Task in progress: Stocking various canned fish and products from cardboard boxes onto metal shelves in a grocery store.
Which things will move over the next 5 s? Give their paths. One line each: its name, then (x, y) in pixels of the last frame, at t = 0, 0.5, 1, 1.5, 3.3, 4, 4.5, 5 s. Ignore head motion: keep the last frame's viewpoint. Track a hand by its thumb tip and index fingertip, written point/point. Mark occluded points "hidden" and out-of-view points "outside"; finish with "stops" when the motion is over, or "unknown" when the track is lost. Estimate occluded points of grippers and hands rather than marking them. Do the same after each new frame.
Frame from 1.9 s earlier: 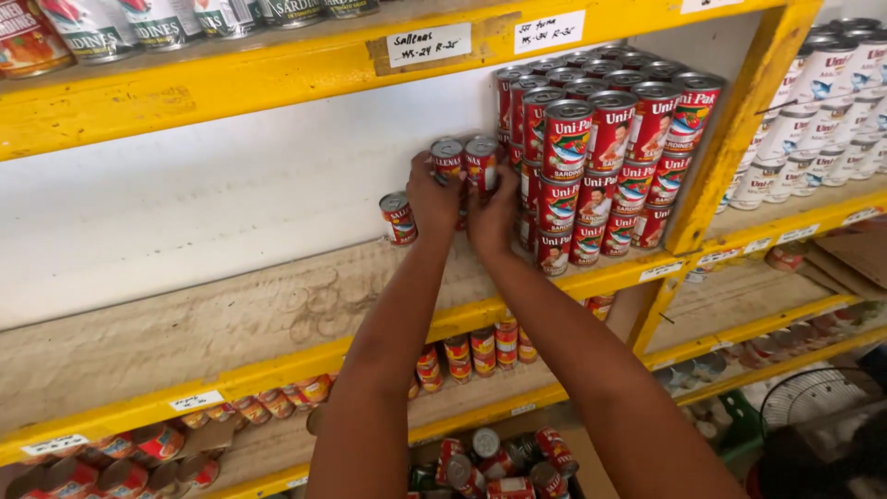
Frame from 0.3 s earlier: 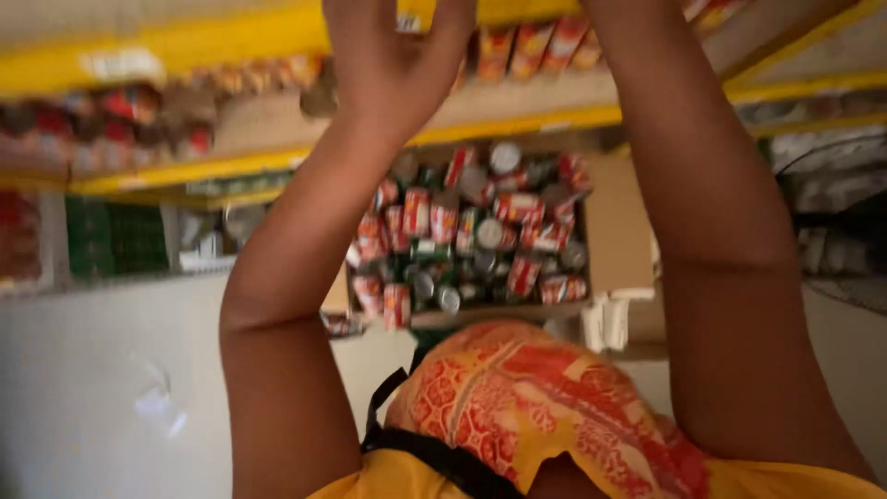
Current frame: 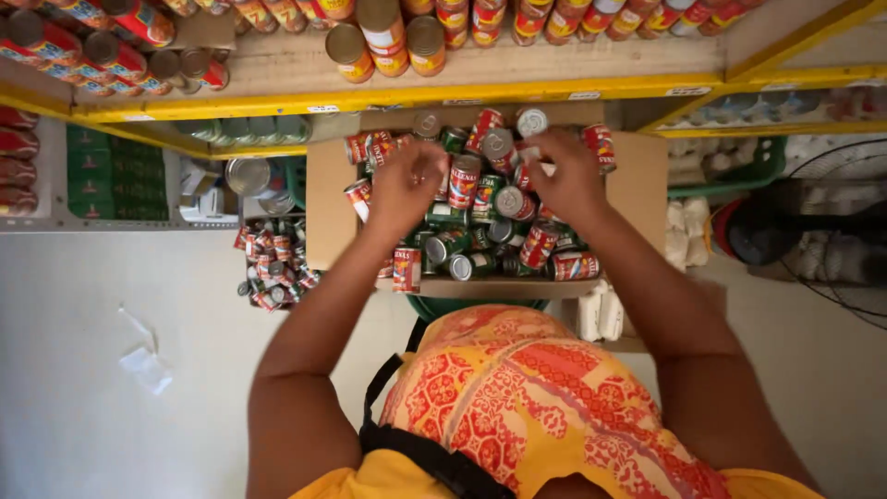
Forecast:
red Sallenas sardine can: (531, 176) (533, 174) (564, 110) outside hidden hidden hidden outside
red Sallenas sardine can: (513, 204) (513, 204) (513, 204) (513, 204) (513, 204) (504, 196) (517, 164) outside
left hand: (442, 167)/(440, 157) (491, 199)/(491, 188) (567, 144)/(560, 102) outside outside (482, 217)/(480, 208) (511, 194)/(498, 149) outside
right hand: (530, 161)/(533, 138) (540, 190)/(545, 155) (567, 149)/(587, 94) outside outside (501, 218)/(514, 170) (509, 188)/(532, 140) outside

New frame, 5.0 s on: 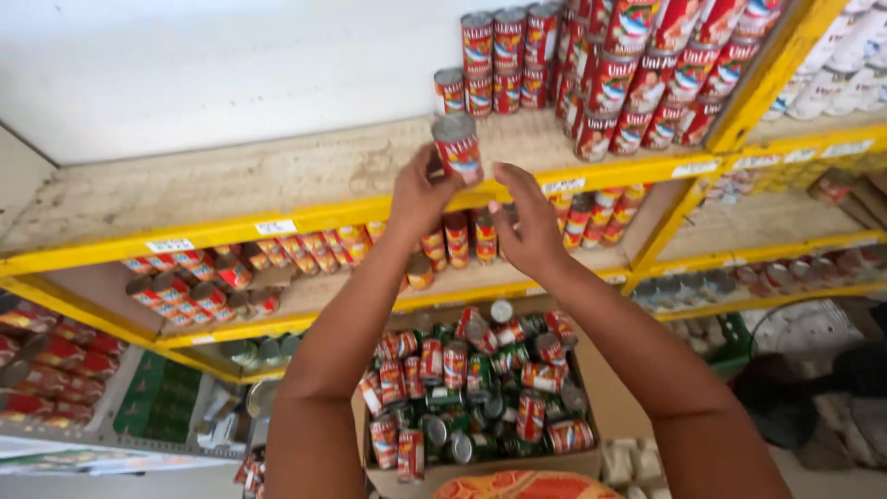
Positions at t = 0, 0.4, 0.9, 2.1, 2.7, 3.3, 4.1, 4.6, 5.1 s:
red Sallenas sardine can: (457, 146) (441, 50) (445, 38) hidden hidden hidden (429, 55) stops
red Sallenas sardine can: (531, 417) (531, 417) (531, 417) (531, 417) (521, 409) (520, 394) (507, 108) outside outside
left hand: (468, 177)/(451, 145) (454, 81)/(426, 48) (453, 65)/(435, 50) (422, 223)/(412, 207) (497, 394)/(495, 387) (514, 419)/(509, 383) (519, 141)/(500, 112) (535, 13)/(517, 1) (544, 8)/outside
right hand: (492, 205)/(496, 166) (464, 140)/(459, 88) (455, 136)/(454, 82) unknown

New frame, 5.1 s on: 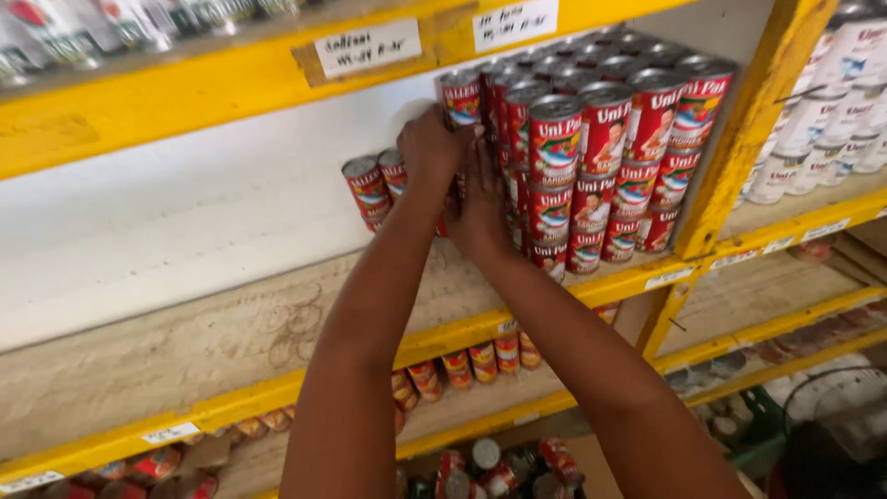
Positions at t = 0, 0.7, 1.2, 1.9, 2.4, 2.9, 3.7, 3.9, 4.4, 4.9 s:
red Sallenas sardine can: (463, 100) (438, 134) stops
red Sallenas sardine can: outside outside outside outside (450, 345) (410, 151) (418, 122) (419, 121) hidden hidden
left hand: (478, 128)/(450, 118) (458, 141)/(421, 114) unknown
right hand: (449, 196)/(474, 139) (441, 207)/(461, 158) (485, 394)/(475, 375) outside/(539, 487) (458, 377)/(483, 342) (434, 242)/(425, 191) (430, 214)/(431, 156) (430, 214)/(431, 155) (467, 278)/(466, 238) (585, 476)/(585, 459)

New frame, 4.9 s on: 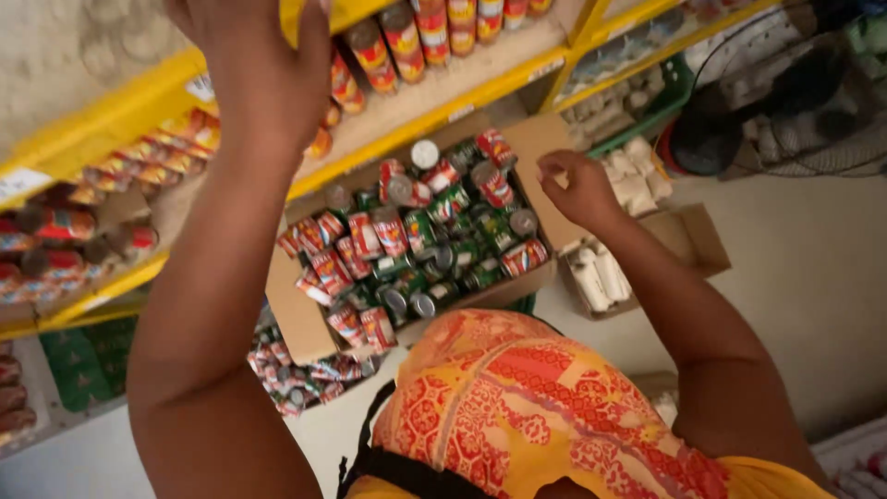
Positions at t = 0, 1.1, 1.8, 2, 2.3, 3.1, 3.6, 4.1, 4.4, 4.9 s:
red Sallenas sardine can: (524, 258) (444, 198) outside outside outside outside outside hidden hidden hidden
red Sallenas sardine can: (492, 183) (492, 183) (492, 183) (492, 183) (492, 183) (492, 183) (492, 183) (492, 183) (492, 183) (474, 168)
right hand: (540, 178)/(540, 161) (455, 228)/(440, 167) outside outside outside outside outside outside (471, 145)/(466, 133) (473, 185)/(477, 155)

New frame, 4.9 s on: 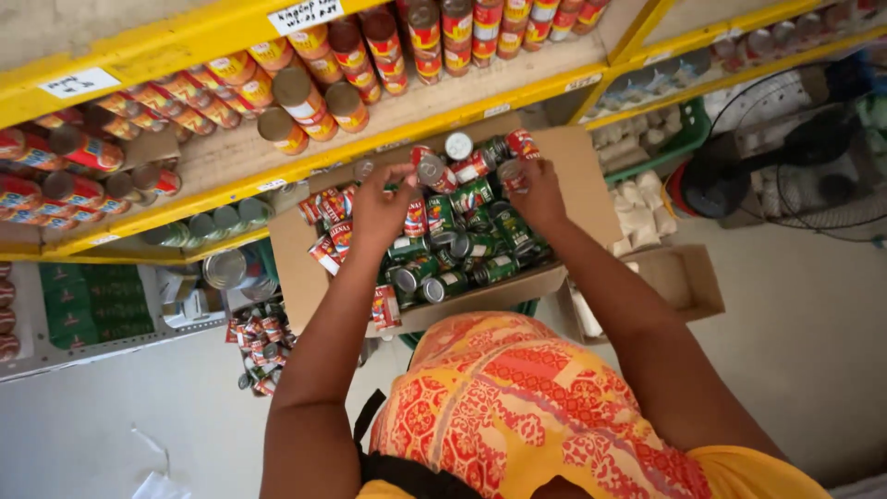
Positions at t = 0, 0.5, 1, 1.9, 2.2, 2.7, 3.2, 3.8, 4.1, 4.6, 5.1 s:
red Sallenas sardine can: (514, 176) (484, 158) outside outside outside outside hidden hidden hidden outside outside
red Sallenas sardine can: (524, 146) (524, 146) (524, 146) (524, 146) (524, 146) (524, 146) (524, 146) (519, 151) (523, 156) outside outside
left hand: (414, 180)/(410, 170) (442, 192)/(427, 161) outside outside outside outside outside (478, 147)/(484, 122) (495, 166)/(509, 130) outside outside
right hand: (510, 192)/(520, 163) (487, 171)/(508, 154) outside outside outside outside (539, 72)/(541, 68) (520, 171)/(536, 150) (539, 179)/(517, 133) outside outside

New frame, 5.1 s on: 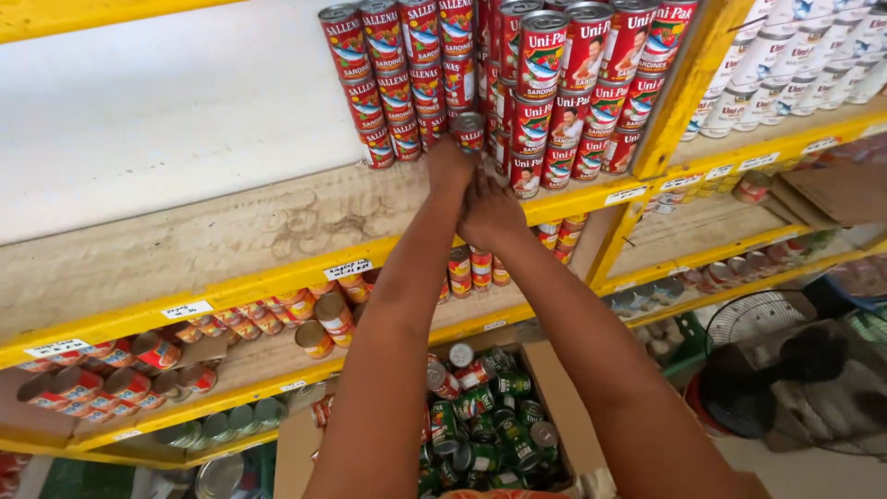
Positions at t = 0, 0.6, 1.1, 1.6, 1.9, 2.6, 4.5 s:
red Sallenas sardine can: (442, 381) (442, 381) (442, 381) (434, 390) (433, 339) (431, 169) hidden
right hand: (455, 207)/(471, 169) (449, 201)/(468, 160) (440, 229)/(456, 208) unknown

